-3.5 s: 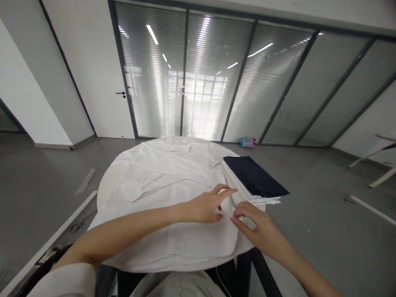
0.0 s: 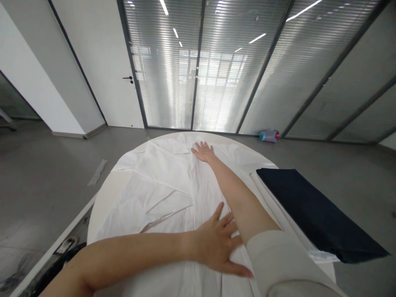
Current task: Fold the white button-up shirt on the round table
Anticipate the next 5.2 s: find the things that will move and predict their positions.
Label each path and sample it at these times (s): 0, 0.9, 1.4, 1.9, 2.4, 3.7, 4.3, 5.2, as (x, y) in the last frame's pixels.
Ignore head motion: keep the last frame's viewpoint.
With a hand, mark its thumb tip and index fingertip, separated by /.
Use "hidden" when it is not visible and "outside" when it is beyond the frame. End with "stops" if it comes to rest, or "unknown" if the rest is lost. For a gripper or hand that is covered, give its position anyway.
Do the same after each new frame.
white button-up shirt: (176, 206) (176, 236) (183, 286) (183, 223) (186, 207) (182, 226) (173, 241) (172, 224)
left hand: (254, 283)/(256, 234) outside (245, 228)/(246, 215) (216, 176)/(211, 165) (213, 155)/(207, 147) (233, 211)/(230, 187) (227, 224)/(231, 206) outside
right hand: (191, 149)/(196, 144) (180, 205)/(185, 182) outside outside/(213, 274) (220, 284)/(208, 266) outside/(210, 295) outside (180, 171)/(182, 159)

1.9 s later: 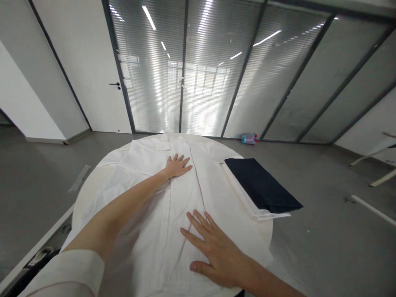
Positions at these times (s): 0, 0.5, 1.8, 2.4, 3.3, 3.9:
white button-up shirt: (161, 202) (165, 192) (159, 204) (151, 213) (151, 203) (151, 198)
left hand: (192, 167)/(189, 159) (192, 151)/(187, 145) (202, 190)/(202, 173) (196, 199)/(201, 187) (193, 295)/(211, 253) (192, 270)/(211, 256)
right hand: (190, 272)/(180, 231) (189, 245)/(179, 229) (194, 287)/(178, 246) (195, 289)/(181, 246) (161, 163)/(163, 154) (171, 145)/(173, 142)

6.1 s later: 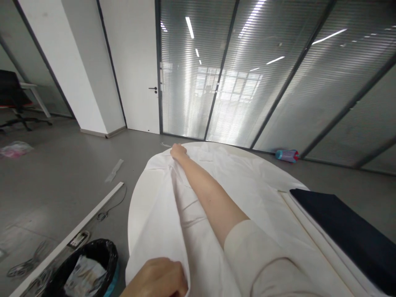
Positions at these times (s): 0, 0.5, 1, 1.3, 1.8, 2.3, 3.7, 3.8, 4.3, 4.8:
white button-up shirt: hidden (197, 222) (199, 219) (197, 220) (198, 223) (190, 221) (206, 223) (206, 224) (206, 222) (211, 224)

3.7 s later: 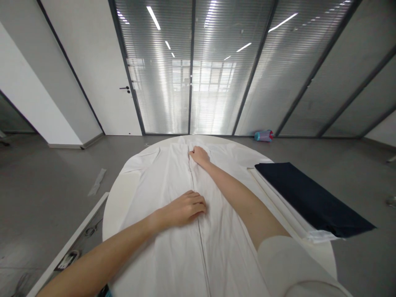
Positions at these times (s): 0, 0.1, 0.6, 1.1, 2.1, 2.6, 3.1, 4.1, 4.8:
white button-up shirt: (186, 210) (186, 211) (186, 209) (188, 210) (185, 212) (189, 224) (198, 233) (194, 217) (188, 211)
left hand: (202, 211)/(206, 216) (201, 212)/(205, 216) (197, 211)/(203, 215) outside/(255, 275) outside outside outside unknown
right hand: (192, 152)/(192, 153) (189, 154)/(190, 155) (189, 153)/(190, 154) (188, 151)/(188, 150) (192, 152)/(192, 146) (203, 180)/(197, 174) (258, 252)/(239, 238) (221, 173)/(219, 172) (207, 156)/(212, 153)

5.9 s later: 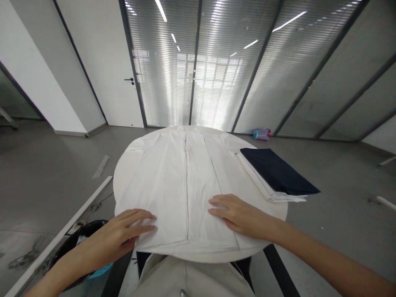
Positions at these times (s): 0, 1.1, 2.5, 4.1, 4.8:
white button-up shirt: (184, 186) (189, 188) (188, 166) (187, 175) (188, 170)
left hand: (134, 233)/(156, 230) (143, 218)/(155, 213) (165, 178)/(165, 172) unknown
right hand: (221, 221)/(208, 217) (236, 259)/(221, 234) (219, 185)/(216, 184) (200, 137)/(203, 137) (208, 143)/(206, 141)

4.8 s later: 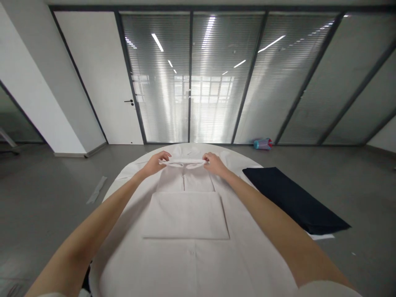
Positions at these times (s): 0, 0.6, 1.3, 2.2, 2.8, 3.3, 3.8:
white button-up shirt: (186, 198) (186, 207) stops
left hand: (165, 164)/(169, 159) (168, 189)/(175, 180) (179, 185)/(180, 184) (187, 183)/(189, 181) (193, 192)/(192, 184) (192, 189)/(191, 184) (191, 188)/(190, 186)
right hand: (206, 164)/(204, 162) (206, 185)/(200, 181) (196, 191)/(195, 187) (192, 190)/(193, 188) (201, 188)/(199, 187) (203, 188)/(204, 190) (201, 191)/(202, 193)

